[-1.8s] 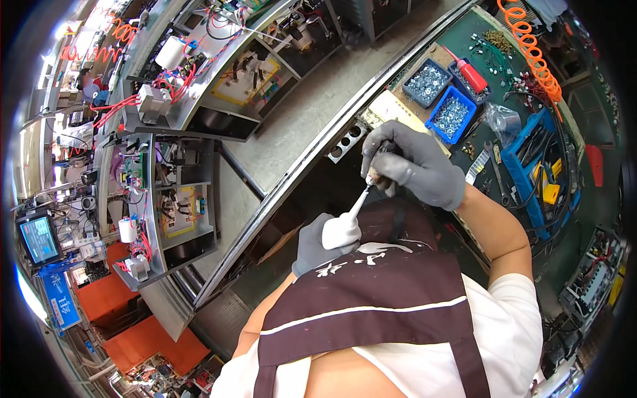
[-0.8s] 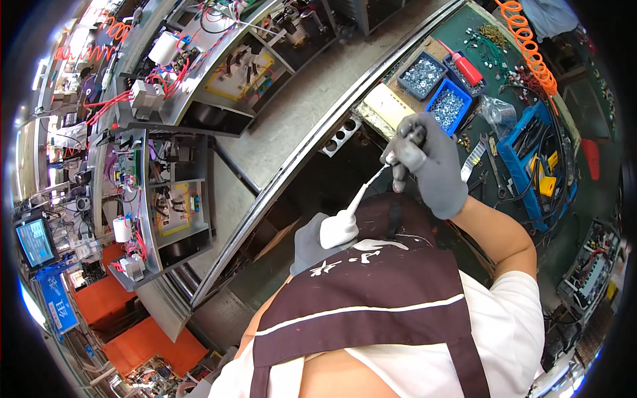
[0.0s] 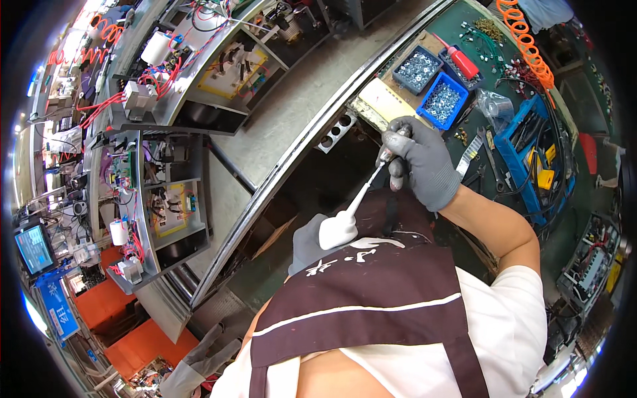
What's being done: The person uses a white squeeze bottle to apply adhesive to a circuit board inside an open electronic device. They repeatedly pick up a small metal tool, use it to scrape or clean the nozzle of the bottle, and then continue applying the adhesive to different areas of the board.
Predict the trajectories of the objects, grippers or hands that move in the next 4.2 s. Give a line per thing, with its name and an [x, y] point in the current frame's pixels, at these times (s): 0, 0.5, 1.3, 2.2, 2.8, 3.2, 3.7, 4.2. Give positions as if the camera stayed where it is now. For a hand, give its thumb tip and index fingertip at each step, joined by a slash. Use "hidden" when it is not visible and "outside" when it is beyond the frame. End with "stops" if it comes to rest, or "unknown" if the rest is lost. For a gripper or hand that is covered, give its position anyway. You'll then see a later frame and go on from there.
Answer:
small screwdriver-like metal tool: [386, 154] [386, 158] [384, 153] [376, 158] [373, 151] [363, 164] [371, 161] [378, 163]
left hand: [350, 233]/[339, 232] [351, 235]/[338, 231] [347, 236]/[335, 230] [344, 233]/[336, 235] [336, 236]/[329, 239] [340, 237]/[330, 238] stops
right hand: [389, 133]/[389, 136] [381, 164]/[386, 144] [387, 144]/[385, 132] [376, 141]/[379, 137] [374, 133]/[376, 130] [362, 155]/[365, 145] [371, 143]/[372, 144] [379, 153]/[382, 141]

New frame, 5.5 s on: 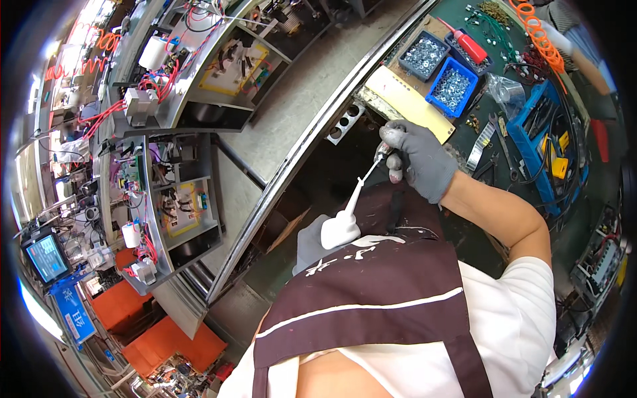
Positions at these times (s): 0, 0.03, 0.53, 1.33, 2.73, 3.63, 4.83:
white squeeze bottle: [340, 229] [340, 229] [340, 226] [336, 229] [375, 186] [443, 162] [429, 179]
small screwdriver-like metal tool: [383, 152] [383, 152] [381, 153] [387, 145] [474, 190] [509, 166] [507, 200]
left hand: [356, 233]/[343, 232] [355, 234]/[342, 232] [356, 233]/[340, 231] [353, 236]/[337, 232] [381, 199]/[377, 176] [448, 170]/[445, 154] [437, 187]/[430, 170]
right hand: [386, 131]/[383, 135] [386, 131]/[383, 136] [386, 133]/[384, 142] [392, 129]/[391, 127] [510, 186]/[495, 185] [526, 176]/[521, 168] [497, 197]/[517, 193]

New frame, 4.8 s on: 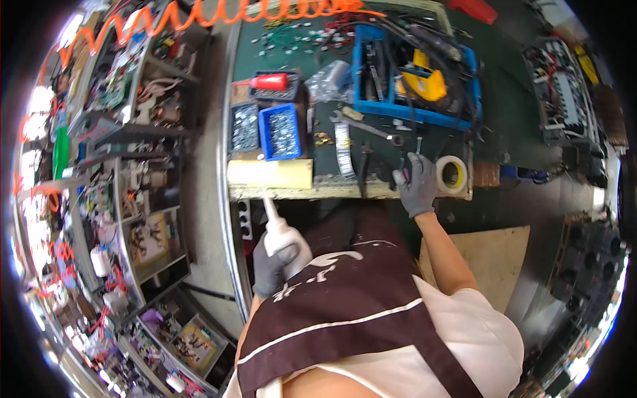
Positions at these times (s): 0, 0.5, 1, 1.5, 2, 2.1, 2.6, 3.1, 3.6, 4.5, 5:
white squeeze bottle: [286, 244] [281, 255] [284, 262] [296, 256] [333, 209] [335, 204] [335, 201] [319, 222] [308, 235] [228, 340] [206, 358]
small screwdriver-like metal tool: [418, 159] [405, 158] [405, 158] [405, 158] [405, 158] [405, 158] [405, 158] [405, 158] [405, 158] [405, 158] hidden
black-handled cutting pliers: [366, 165] [385, 184] [313, 221] [346, 215] [396, 193] [396, 190] [398, 171] [370, 161] [370, 161] [370, 161] hidden
left hand: [291, 249]/[287, 232] [297, 262]/[282, 252] [298, 276]/[287, 262] [309, 270]/[302, 252] [346, 219]/[341, 204] [347, 212]/[344, 197] [342, 217]/[347, 188] [330, 239]/[327, 212] [318, 249]/[316, 225] [231, 348]/[221, 326] [204, 364]/[196, 350]
right hand: [397, 173]/[414, 152] [381, 182]/[387, 161] [345, 239]/[306, 202] [370, 238]/[337, 199] [398, 211]/[387, 191] [399, 208]/[389, 190] [395, 189]/[402, 167] [393, 156]/[411, 144] [443, 128]/[457, 125] [308, 280]/[280, 265] [221, 368]/[201, 341]

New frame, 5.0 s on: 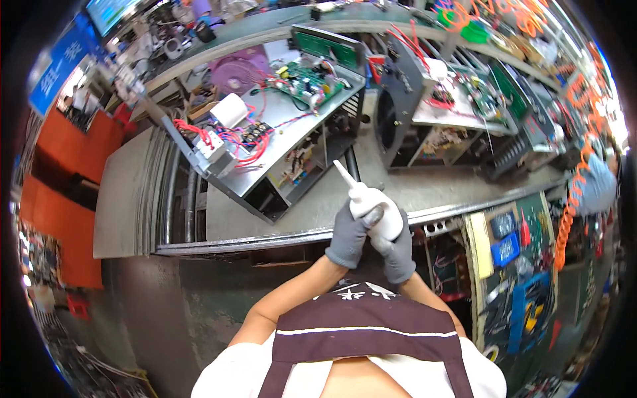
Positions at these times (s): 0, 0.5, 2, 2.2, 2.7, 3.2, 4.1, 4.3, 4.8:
white squeeze bottle: [374, 209] [401, 126] [331, 36] [336, 33] [367, 79] [354, 196] [440, 266] [465, 270] [465, 271]
left hand: [379, 208]/[376, 192] [292, 180]/[285, 150] [229, 156]/[224, 145] [230, 156]/[225, 144] [264, 149]/[257, 125] [337, 175]/[346, 170] [455, 226]/[451, 243] [479, 242]/[469, 257] [478, 247]/[470, 259]
right hand: [379, 237]/[389, 202] [415, 119]/[407, 110] [325, 32]/[341, 18] [332, 23]/[342, 16] [380, 66]/[365, 70] [362, 192]/[349, 191] [498, 317]/[497, 317] [506, 311]/[505, 312] [488, 330]/[485, 336]

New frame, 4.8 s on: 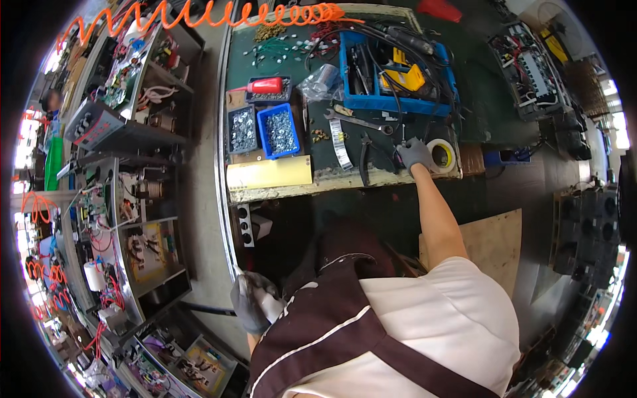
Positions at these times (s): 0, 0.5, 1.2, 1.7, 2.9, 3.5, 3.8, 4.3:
white squeeze bottle: [267, 303] [277, 305] [293, 303] [293, 299] [297, 282] [296, 282] [298, 283] [302, 283]
small screwdriver-like metal tool: [405, 144] [356, 168] [269, 257] [268, 253] [300, 212] [308, 211] [309, 211] [299, 225]
left hand: [238, 278]/[255, 283] [272, 290]/[280, 295] [293, 296]/[301, 297] [294, 291]/[301, 293] [299, 268]/[303, 274] [293, 269]/[303, 273] [296, 269]/[305, 275] [302, 268]/[307, 273]
right hand: [401, 145]/[409, 145] [370, 164]/[364, 152] [262, 246]/[261, 238] [260, 244]/[259, 234] [295, 190]/[298, 204] [310, 188]/[306, 204] [311, 191]/[307, 200] [294, 207]/[294, 204]

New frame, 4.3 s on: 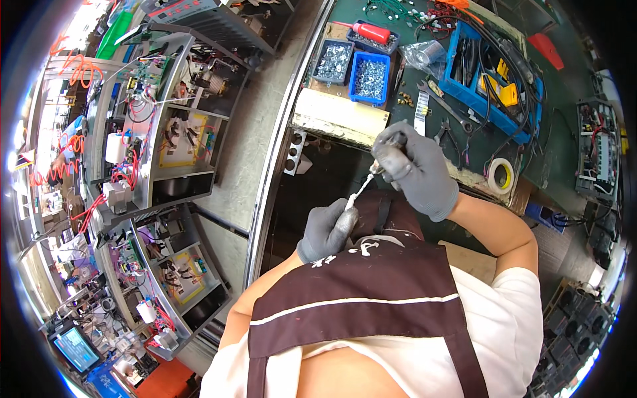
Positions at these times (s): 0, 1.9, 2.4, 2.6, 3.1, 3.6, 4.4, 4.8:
white squeeze bottle: [343, 227] [338, 222] [342, 223] [344, 223] [344, 223] [346, 228] [339, 219] [332, 214]
small screwdriver-like metal tool: [379, 164] [371, 152] [359, 164] [365, 158] [375, 149] [361, 180] [406, 148] [446, 152]
left hand: [352, 211]/[351, 220] [348, 206]/[342, 221] [350, 209]/[348, 220] [355, 209]/[351, 219] [353, 209]/[350, 220] [353, 216]/[350, 224] [347, 210]/[344, 217] [345, 217]/[343, 198]
right hand: [385, 143]/[382, 142] [373, 130]/[372, 135] [351, 155]/[358, 144] [357, 148]/[363, 137] [376, 130]/[373, 130] [352, 169]/[360, 159] [415, 127]/[408, 129] [460, 146]/[447, 138]

